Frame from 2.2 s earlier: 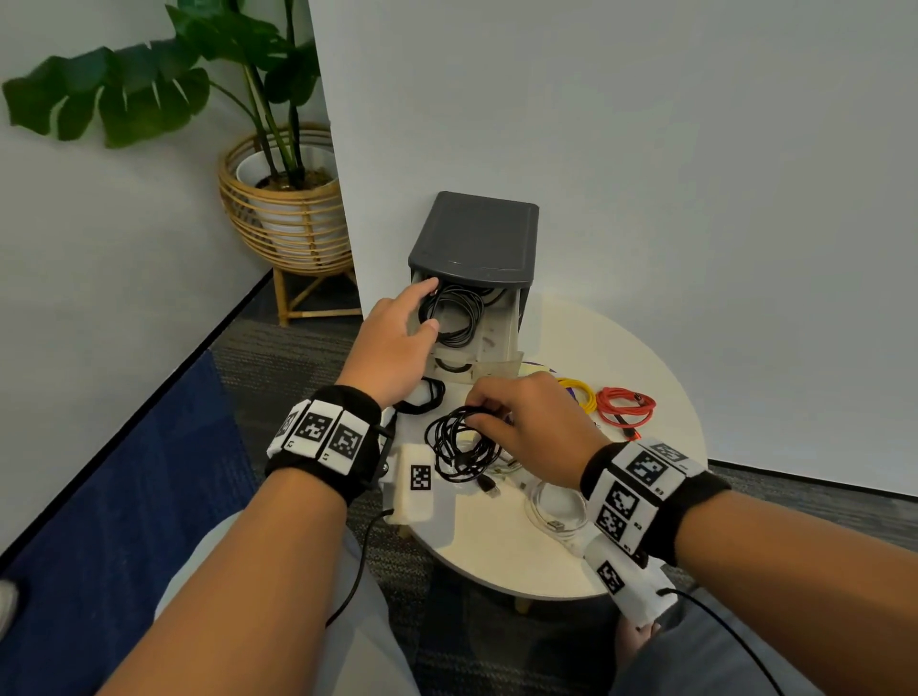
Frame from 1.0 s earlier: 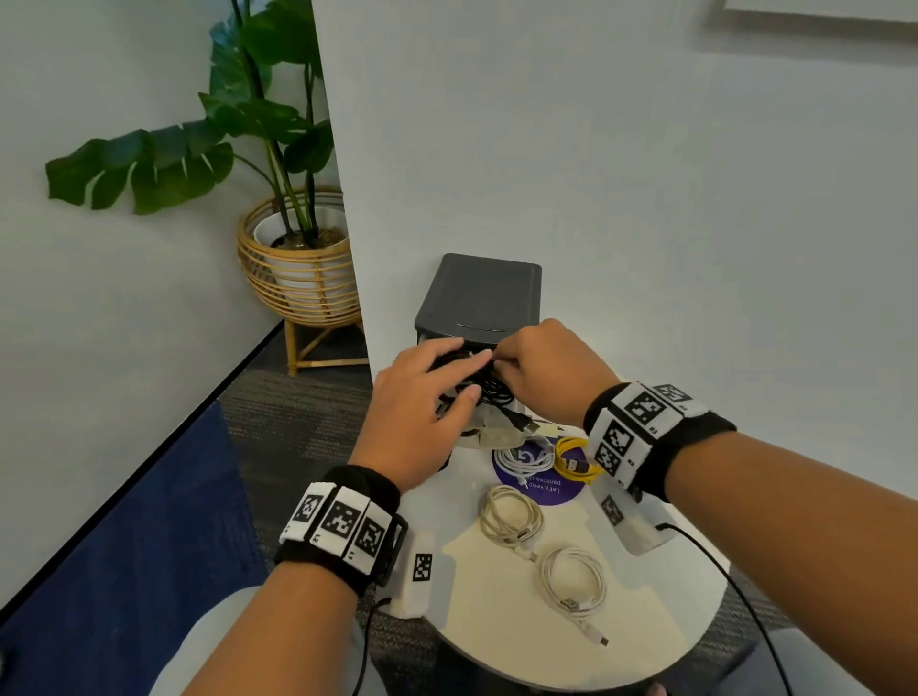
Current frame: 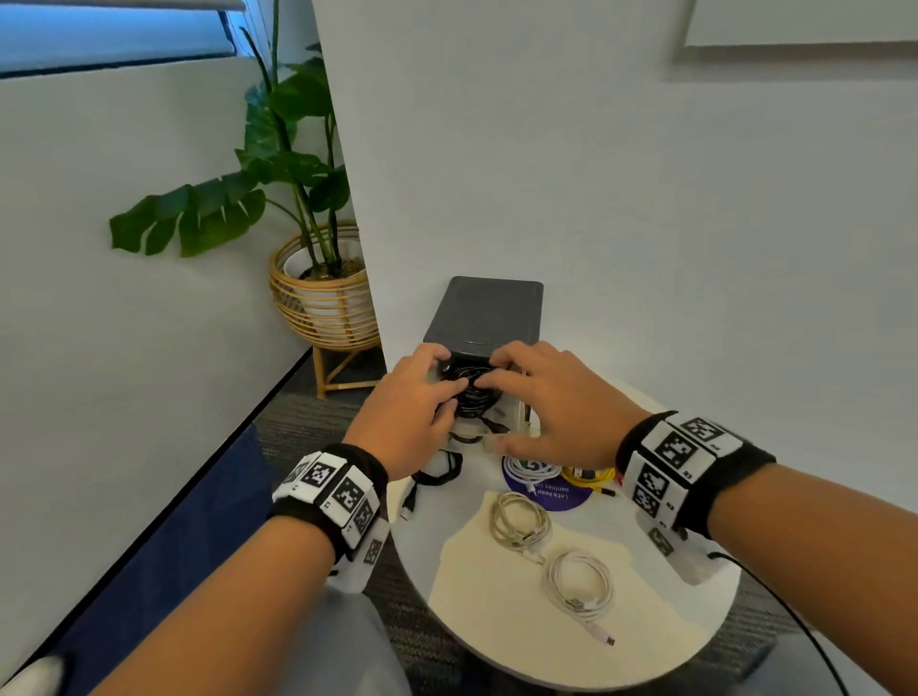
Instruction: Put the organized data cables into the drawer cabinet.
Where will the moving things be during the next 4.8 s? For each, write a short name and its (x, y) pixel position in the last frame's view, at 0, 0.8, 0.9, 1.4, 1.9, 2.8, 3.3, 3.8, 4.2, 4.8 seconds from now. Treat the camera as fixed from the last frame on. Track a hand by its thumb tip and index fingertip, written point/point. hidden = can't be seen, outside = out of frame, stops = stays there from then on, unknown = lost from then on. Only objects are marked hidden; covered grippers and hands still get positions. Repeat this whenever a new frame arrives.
large coiled black cable: (470, 387) (483, 375) (484, 373) hidden hidden hidden hidden hidden hidden hidden
small coiled black cable: (438, 468) (438, 468) (438, 468) (438, 468) (438, 468) (463, 492) (477, 514) stops
translucent plastic drawer: (476, 408) (482, 387) (483, 385) (486, 372) (478, 369) stops
translucent plastic drawer: hidden hidden hidden (486, 396) (486, 396) (486, 396) (486, 396) (485, 396) (480, 414) (473, 424)
left hand: (454, 401)/(465, 379) (465, 377)/(465, 366) (463, 376)/(463, 370) (464, 368)/(464, 323) (458, 363)/(460, 322) (461, 484)/(457, 461) (477, 396)/(483, 402) (465, 428)/(488, 397) (463, 446)/(482, 434) (430, 422)/(422, 376)
right hand: (489, 443)/(478, 391) (507, 407)/(510, 385) (506, 403)/(514, 390) (514, 369)/(514, 325) (513, 364)/(515, 332) (517, 363)/(519, 342) (527, 364)/(520, 346) (535, 356)/(517, 331) (538, 357)/(520, 335) (535, 359)/(520, 339)

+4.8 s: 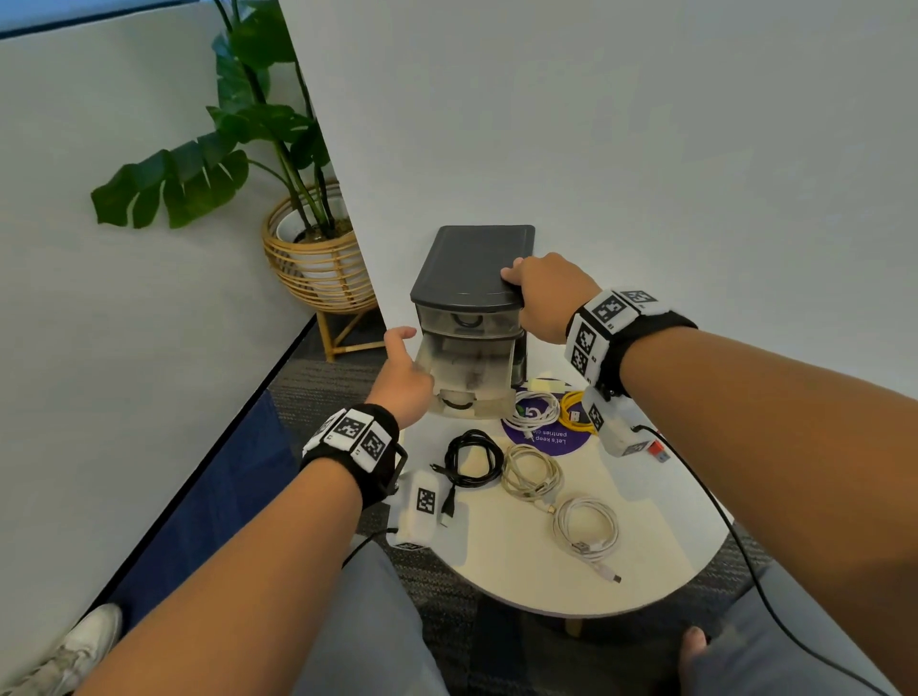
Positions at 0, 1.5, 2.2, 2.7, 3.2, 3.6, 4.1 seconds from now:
bright white coiled cable: (531, 410) (544, 413) (574, 341) (476, 372) (470, 361) (469, 352) (472, 350)
translucent plastic drawer: (465, 376) (468, 388) (458, 390) stops
left hand: (423, 377)/(413, 331) (438, 348)/(413, 271) (424, 343)/(419, 279) stops
right hand: (526, 306)/(511, 287) (538, 394)/(555, 395) (583, 337)/(595, 342) (482, 333)/(498, 350) (477, 362)/(484, 364) (478, 337)/(493, 351) (535, 470)/(537, 447)

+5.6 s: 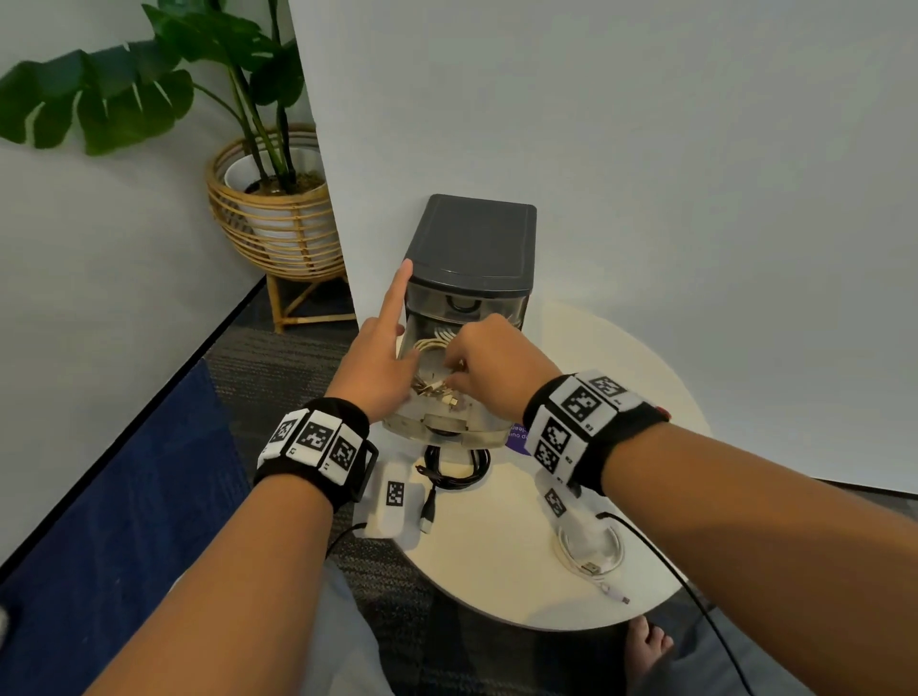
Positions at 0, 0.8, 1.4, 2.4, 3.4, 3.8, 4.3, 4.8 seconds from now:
small coiled black cable: (455, 465) (455, 465) (455, 465) (455, 465) (455, 465) (455, 465) (455, 465) (490, 464)
off-white coiled cable: (592, 550) (592, 550) (577, 512) (468, 387) hidden hidden hidden hidden
translucent plastic drawer: (448, 393) (455, 382) (455, 382) (450, 388) (445, 334) (459, 335) stops
right hand: (444, 370)/(449, 375) (584, 510)/(580, 474) (578, 491)/(571, 477) (451, 409)/(437, 369) (494, 358)/(478, 325) (485, 342)/(479, 260) (486, 329)/(469, 287) (501, 443)/(495, 428)

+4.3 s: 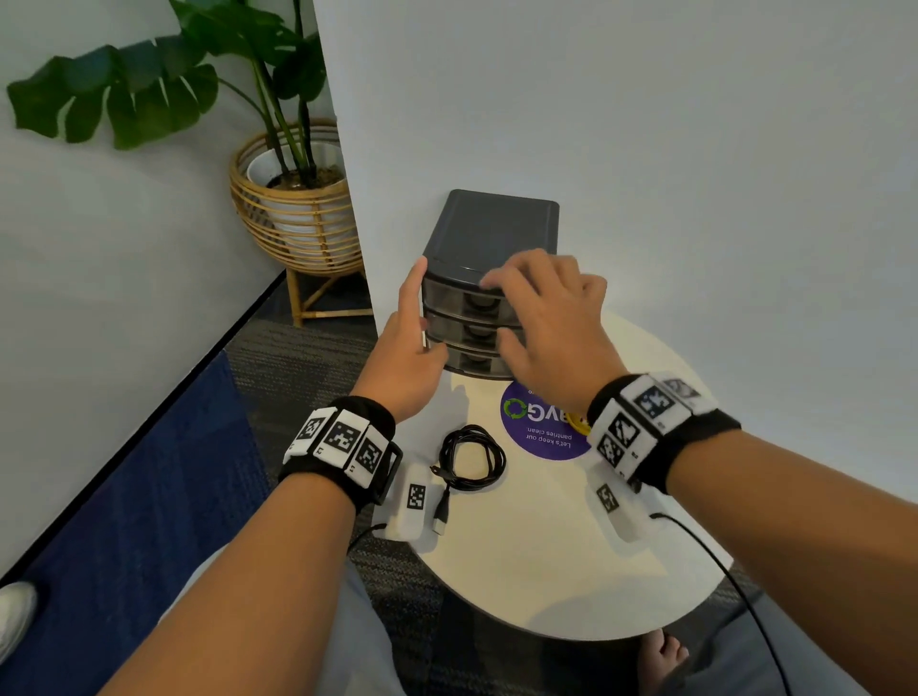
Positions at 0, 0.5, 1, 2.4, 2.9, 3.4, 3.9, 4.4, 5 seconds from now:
small coiled black cable: (470, 458) (505, 466) (561, 467) (561, 467) (561, 467) (561, 467) (564, 467) (530, 380) (486, 369)
translucent plastic drawer: (475, 363) (475, 363) (486, 361) (473, 403) (475, 405) (469, 404) (470, 405) stops
left hand: (444, 341)/(421, 259) (450, 353)/(425, 266) (477, 354)/(470, 348) (463, 433)/(430, 403) (431, 375)/(405, 309) (427, 385)/(424, 299) (423, 390)/(422, 303) (425, 400)/(426, 314) (430, 396)/(427, 311)
right hand: (505, 328)/(488, 285) (517, 445)/(511, 430) (577, 342)/(569, 336) (522, 309)/(503, 261) (523, 310)/(504, 263) (529, 305)/(506, 252) (563, 456)/(551, 426) (547, 356)/(550, 358) (502, 345)/(508, 344)

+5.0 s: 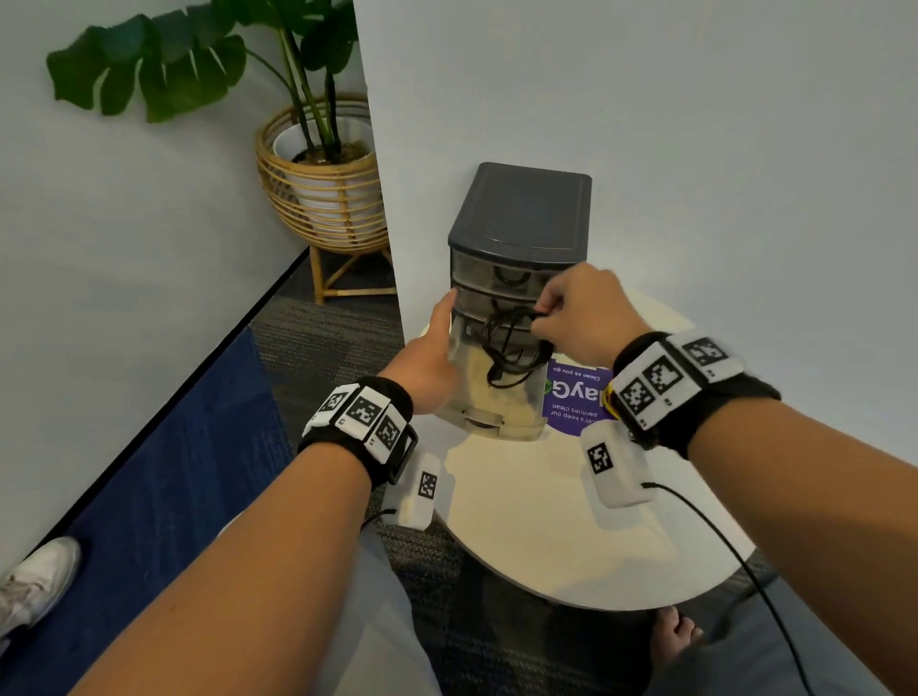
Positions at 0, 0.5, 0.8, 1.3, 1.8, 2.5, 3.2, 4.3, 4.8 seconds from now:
small coiled black cable: (514, 344) (504, 371) (479, 367) (490, 371) (497, 358) (491, 336) (503, 335) stops
yellow coiled cable: (608, 400) (608, 400) (608, 400) (608, 400) (608, 400) (622, 400) (634, 400) (482, 377) (477, 371)
left hand: (457, 370)/(455, 285) (461, 353)/(462, 296) (462, 345)/(467, 305) (487, 358)/(488, 360) (477, 340)/(476, 345) (466, 339)/(477, 340) (459, 360)/(456, 303) (452, 365)/(458, 313) (458, 365)/(461, 317)
right hand: (530, 320)/(537, 319) (522, 357)/(513, 338) (482, 386)/(478, 374) (501, 369)/(497, 361) (508, 390)/(483, 357) (508, 363)/(501, 361) (634, 378)/(625, 361) (505, 358)/(503, 366) (499, 356)/(506, 346)

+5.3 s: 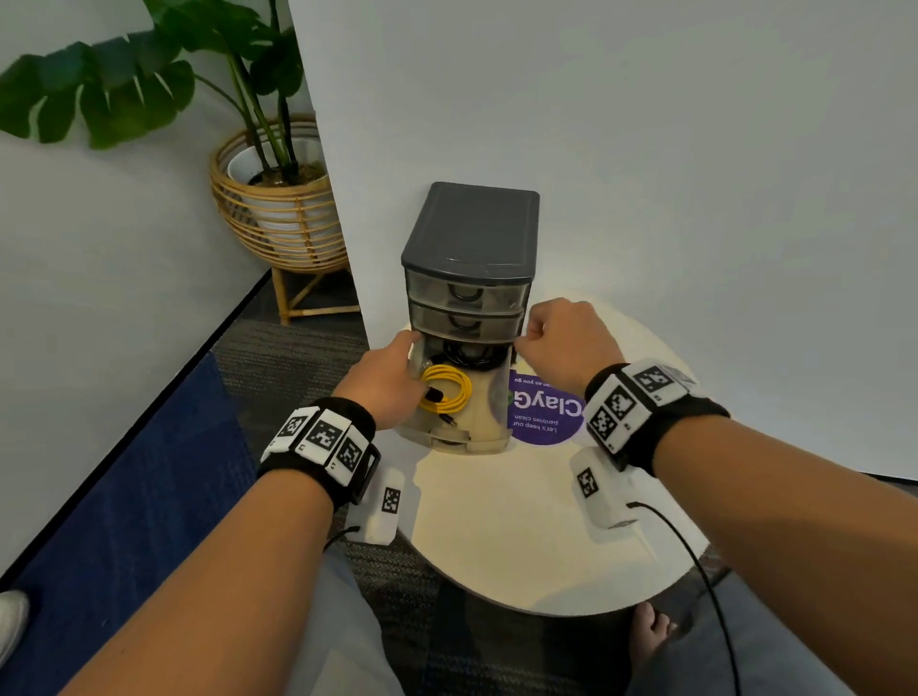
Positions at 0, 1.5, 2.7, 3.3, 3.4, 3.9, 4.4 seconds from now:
red coiled cable: hidden (479, 382) (473, 382) (465, 347) (465, 347) hidden hidden
translucent plastic drawer: (459, 402) (461, 405) (464, 399) (463, 363) (463, 361) (462, 352) (464, 351)
left hand: (422, 381)/(420, 332) (425, 356)/(425, 336) (455, 376)/(461, 360) (434, 343)/(442, 332) (435, 342)/(442, 329) (432, 340)/(425, 316) (442, 343)/(413, 286)
right hand: (519, 341)/(532, 349) (478, 354)/(470, 356) (498, 440)/(466, 398) (512, 409)/(485, 351) (508, 403)/(484, 352) (501, 392)/(498, 344) (499, 345)/(524, 319)

